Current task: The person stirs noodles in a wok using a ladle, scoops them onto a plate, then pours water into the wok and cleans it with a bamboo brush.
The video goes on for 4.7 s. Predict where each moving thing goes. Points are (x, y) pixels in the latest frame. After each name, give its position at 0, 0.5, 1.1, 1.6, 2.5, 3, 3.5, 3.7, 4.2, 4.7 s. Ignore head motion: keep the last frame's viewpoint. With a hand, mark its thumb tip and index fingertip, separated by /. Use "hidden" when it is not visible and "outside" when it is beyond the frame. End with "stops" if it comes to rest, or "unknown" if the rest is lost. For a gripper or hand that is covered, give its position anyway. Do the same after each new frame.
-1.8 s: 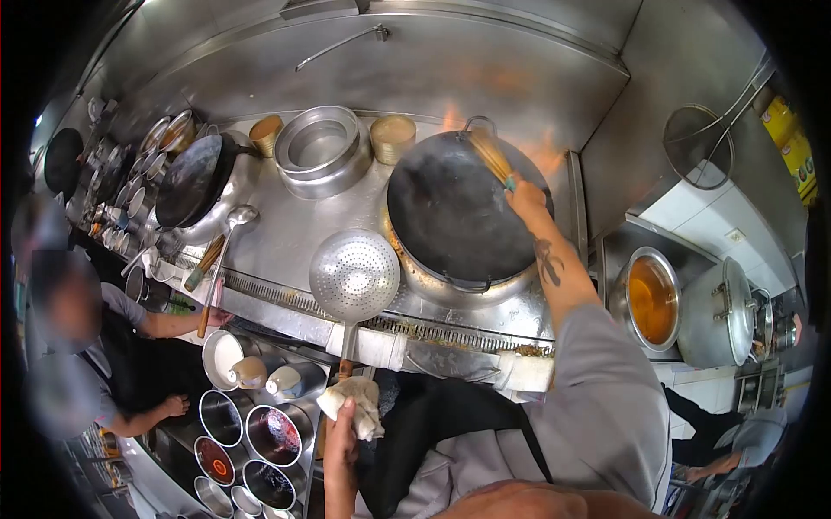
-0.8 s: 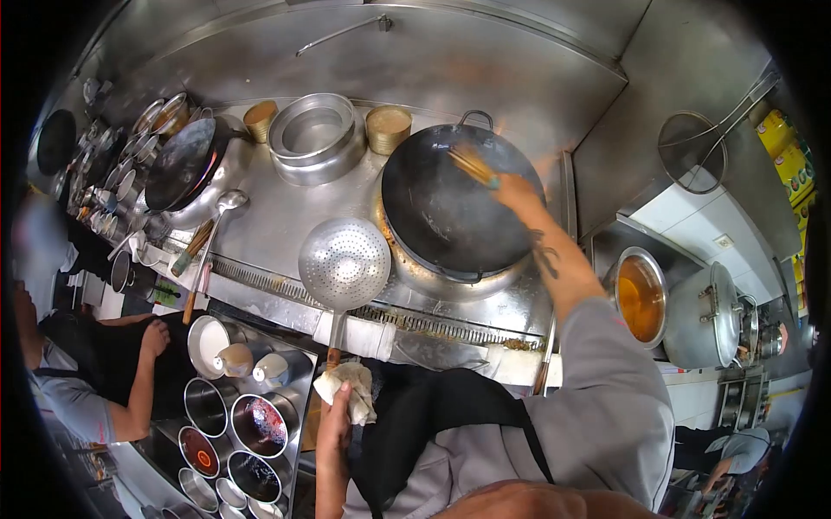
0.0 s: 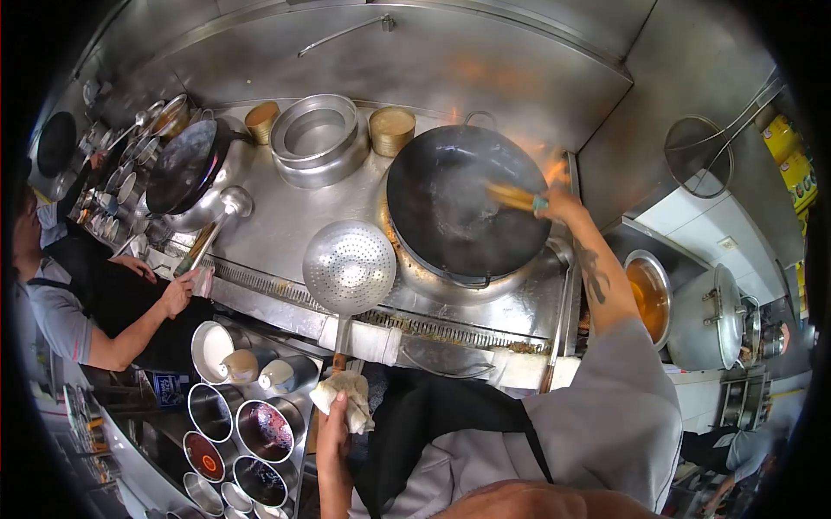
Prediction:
bamboo wok brush: (521, 200) (520, 225) (442, 196) (498, 220) (445, 250) (526, 215) (509, 262) (576, 220) (546, 330) (559, 329)
white cloth: (344, 398) (338, 398) (361, 397) (359, 399) (360, 395) (354, 408) (392, 364) (451, 308) (461, 304) (468, 281)
left hand: (341, 392)/(345, 380) (337, 394)/(340, 381) (358, 393)/(361, 381) (353, 396)/(356, 382) (354, 393)/(359, 380) (349, 404)/(353, 388) (368, 347)/(395, 343) (433, 287)/(459, 295) (449, 281)/(467, 291) (473, 271)/(476, 273)
right hand: (530, 216)/(532, 200) (535, 242)/(535, 235) (466, 222)/(469, 213) (518, 234)/(522, 228) (472, 270)/(471, 262) (536, 225)/(539, 217) (526, 278)/(522, 268) (579, 250)/(585, 235) (551, 340)/(540, 344) (563, 343)/(555, 345)

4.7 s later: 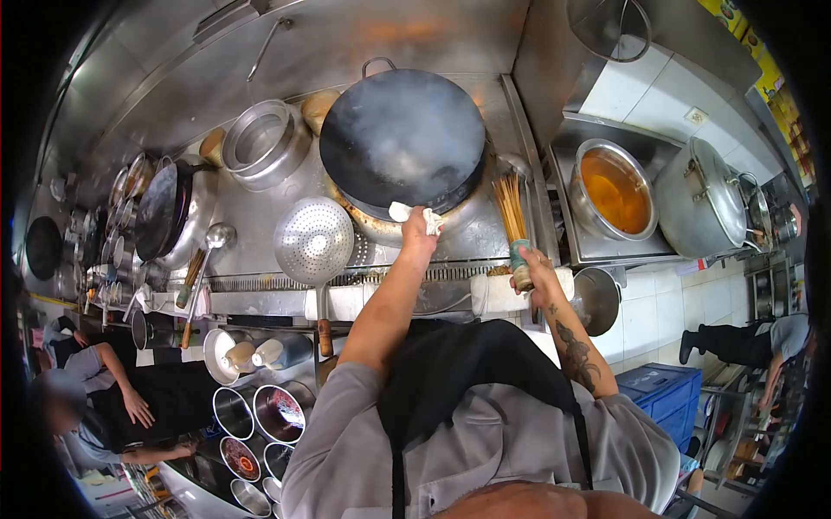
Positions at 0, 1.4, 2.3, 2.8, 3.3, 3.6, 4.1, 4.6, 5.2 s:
bamboo wok brush: (514, 234) (508, 195) (462, 120) (514, 183) (569, 2) outside (430, 38) (388, 181) (438, 104)
black two-handled wok: (403, 143) (391, 161) (433, 139) (386, 164) (400, 152) stops
white cloth: (417, 217) (335, 222) (386, 193) (305, 226) (385, 221) (395, 220) stops
left hand: (418, 205)/(423, 208) (358, 222)/(359, 219) (405, 204)/(373, 178) (323, 227)/(314, 216) (394, 213)/(397, 215) (404, 211)/(407, 213) stops
right hand: (522, 246)/(518, 252) (521, 221)/(510, 217) (458, 138)/(453, 142) (526, 222)/(534, 197) (560, 26)/(575, 13) outside (439, 47)/(434, 56) (412, 178)/(410, 164) (444, 129)/(450, 117)

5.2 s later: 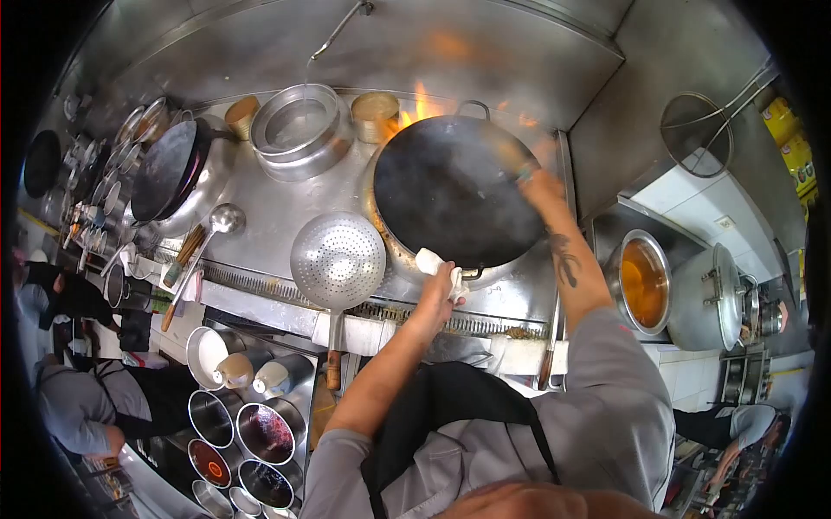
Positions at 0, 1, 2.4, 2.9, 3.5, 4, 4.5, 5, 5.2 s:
bamboo wok brush: (512, 156) (454, 204) (532, 118) (554, 135) (537, 217) (584, 254) (572, 122) (487, 217) (585, 140)
white cloth: (440, 270) (439, 272) (438, 276) (439, 275) (437, 278) (371, 318) (382, 326) stops
left hand: (449, 262)/(457, 268) (449, 264)/(456, 272) (444, 264)/(454, 272) (445, 263)/(454, 270) (442, 267)/(450, 274) (380, 333)/(362, 316) (383, 341)/(365, 314) (387, 346)/(361, 313) (386, 349)/(356, 314)
right hand: (511, 185)/(518, 172) (480, 215)/(483, 202) (528, 154)/(539, 146) (550, 167)/(559, 160) (542, 235)/(545, 228) (592, 268)/(592, 263) (568, 146)/(577, 139) (503, 232)/(506, 219) (575, 159)/(583, 154)

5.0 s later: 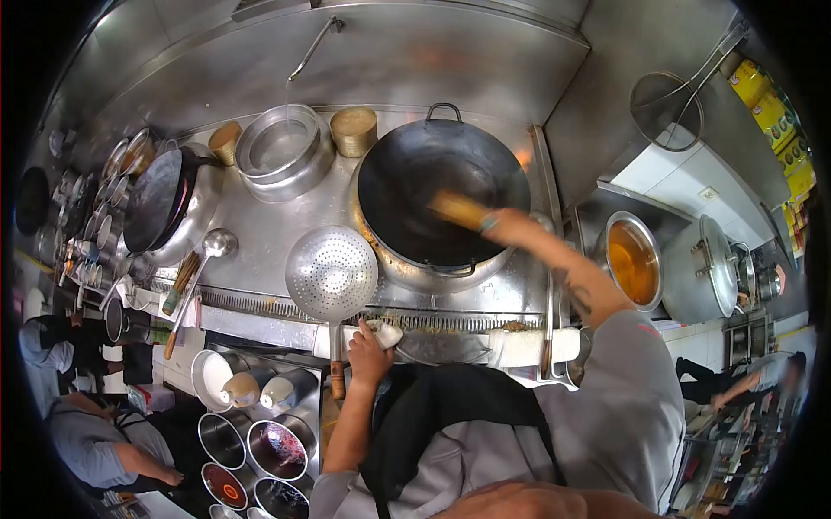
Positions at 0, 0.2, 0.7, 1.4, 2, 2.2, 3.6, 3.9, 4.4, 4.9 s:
bamboo wok brush: (470, 215) (557, 131) (409, 225) (550, 268) (565, 288) (520, 316) hidden hidden hidden (521, 308)
black two-handled wok: (443, 193) (443, 193) (443, 193) (447, 194) (457, 220) (441, 198) (439, 190) stops
left hand: (388, 351)/(359, 321) (386, 354)/(354, 323) (384, 356)/(359, 328) (482, 285)/(477, 273) (509, 296)/(494, 310) (482, 272)/(470, 282) (463, 452)/(474, 441) (436, 474)/(441, 471) (425, 472)/(421, 471) (450, 432)/(441, 429)
right hand: (487, 228)/(489, 216) (549, 150)/(557, 145) (432, 242)/(431, 233) (552, 290)/(557, 277) (560, 319)/(573, 303) (528, 348)/(536, 329) (449, 404)/(434, 385) (448, 396)/(434, 374) (482, 351)/(477, 323) (543, 317)/(549, 307)

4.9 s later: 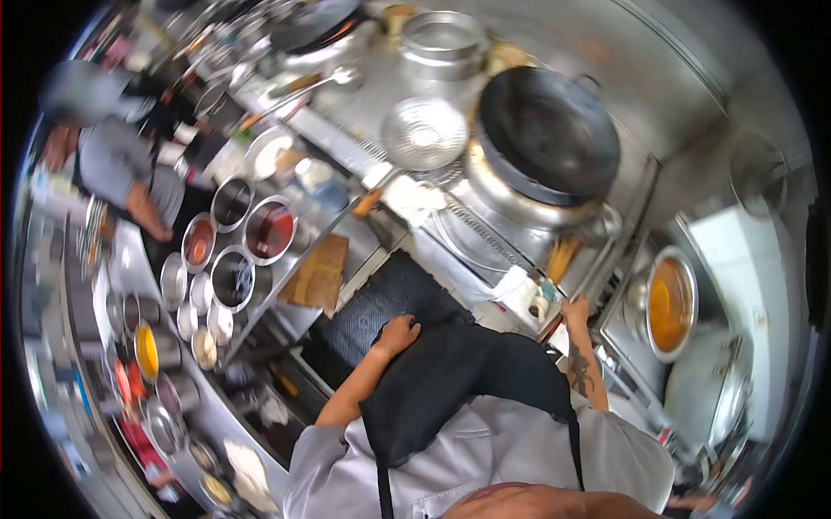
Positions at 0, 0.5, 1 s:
long steel ladle with wooden grip: (593, 270) (658, 272) (691, 341)
left hand: (420, 327)/(415, 322) (490, 336)/(496, 314) (497, 341)/(507, 315)
right hand: (567, 298)/(578, 294) (621, 324)/(626, 312) (658, 381)/(663, 370)

